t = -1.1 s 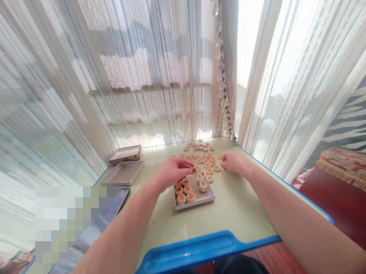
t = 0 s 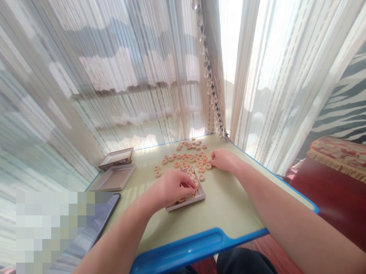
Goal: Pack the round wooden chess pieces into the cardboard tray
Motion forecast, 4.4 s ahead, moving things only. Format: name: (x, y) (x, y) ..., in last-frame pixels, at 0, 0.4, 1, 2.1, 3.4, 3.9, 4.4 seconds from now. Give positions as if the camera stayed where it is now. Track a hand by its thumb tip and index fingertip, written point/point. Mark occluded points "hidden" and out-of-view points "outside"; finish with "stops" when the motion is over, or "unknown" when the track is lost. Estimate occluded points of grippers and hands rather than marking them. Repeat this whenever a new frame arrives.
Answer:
left hand: (194, 192)/(196, 193) (189, 195)/(192, 198) (189, 197)/(189, 196) (197, 195)/(186, 205) (197, 188)/(190, 199) (189, 191)/(199, 196) (185, 165)/(188, 162)
right hand: (211, 162)/(213, 162) (210, 162)/(213, 161) (209, 162)/(212, 159) (209, 162)/(212, 160) (208, 162)/(212, 160) (208, 162)/(212, 159) (199, 152)/(203, 149)

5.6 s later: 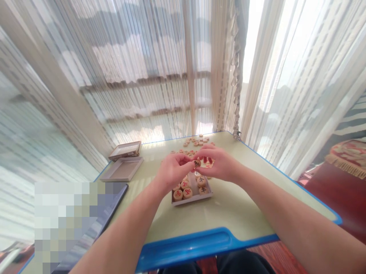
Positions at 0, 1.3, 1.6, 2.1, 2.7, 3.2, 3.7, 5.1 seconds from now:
round wooden chess piece: (197, 163) (204, 188) stops
left hand: (193, 165)/(195, 167) (190, 163)/(190, 169) (190, 162)/(191, 170) (172, 150)/(174, 158) (163, 145)/(170, 150) (165, 154)/(170, 150) (165, 161)/(169, 153) (164, 164)/(170, 158)
right hand: (197, 169)/(194, 162) (207, 197)/(204, 188) (205, 196)/(204, 188) (200, 176)/(207, 176) (206, 160)/(210, 150) (204, 159)/(205, 151) (207, 158)/(207, 151) (198, 188)/(197, 184)

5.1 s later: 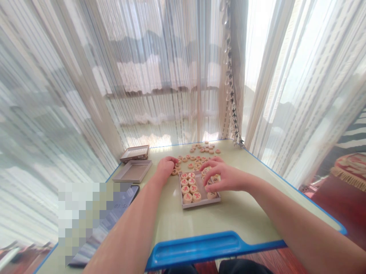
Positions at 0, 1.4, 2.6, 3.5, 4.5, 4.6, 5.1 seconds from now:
left hand: (173, 167)/(178, 162) (175, 165)/(180, 163) (173, 161)/(177, 159) (179, 161)/(182, 159) (181, 163)/(185, 163) stops
right hand: (208, 191)/(207, 188) (203, 178)/(205, 183) (214, 163)/(213, 157) (207, 163)/(202, 167) (210, 165)/(210, 167) (210, 166)/(210, 167) (208, 163)/(207, 161)

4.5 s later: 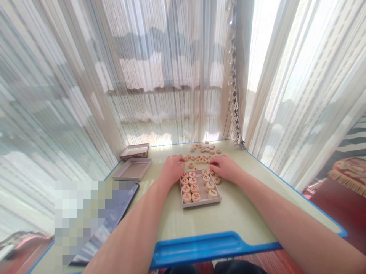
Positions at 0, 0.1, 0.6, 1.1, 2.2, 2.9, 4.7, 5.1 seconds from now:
round wooden chess piece: hidden hidden (208, 161) (200, 181) (200, 181) (201, 181) (199, 178) (199, 178)
right hand: (210, 166)/(210, 167) (210, 166)/(210, 167) (209, 163)/(208, 160) (198, 181)/(200, 179) (203, 186)/(200, 185) (201, 182)/(200, 183) unknown

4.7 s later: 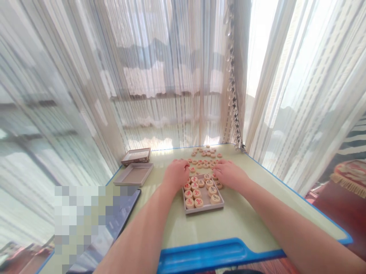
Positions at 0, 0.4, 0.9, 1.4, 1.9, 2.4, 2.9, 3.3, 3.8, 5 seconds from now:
left hand: (186, 166)/(190, 168) (181, 167)/(185, 165) (180, 167)/(183, 165) (180, 167)/(184, 166) (175, 169)/(181, 164) (174, 170)/(180, 167) (176, 170)/(181, 167) stops

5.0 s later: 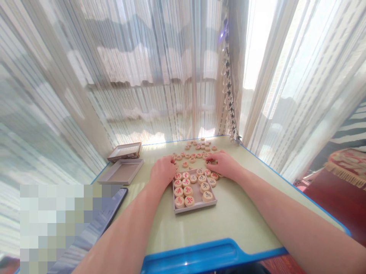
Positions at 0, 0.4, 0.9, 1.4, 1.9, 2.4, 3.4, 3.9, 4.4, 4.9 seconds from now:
round wooden chess piece: (208, 162) (209, 161) (193, 173) (193, 176) stops
left hand: (170, 163)/(174, 163) (170, 163)/(174, 163) (171, 163)/(175, 163) (173, 162)/(174, 164) (173, 161)/(174, 164) (173, 161)/(174, 164) (173, 161)/(174, 163) (172, 161)/(174, 163) (172, 161)/(174, 162) (181, 166)/(187, 171)
right hand: (209, 164)/(206, 161) (211, 165)/(206, 160) (197, 176)/(194, 172) (194, 179)/(192, 178) (194, 179)/(192, 179) (193, 179)/(192, 177) (196, 180)/(191, 174) (195, 178)/(193, 174) (194, 176)/(193, 175) (196, 172)/(195, 173)

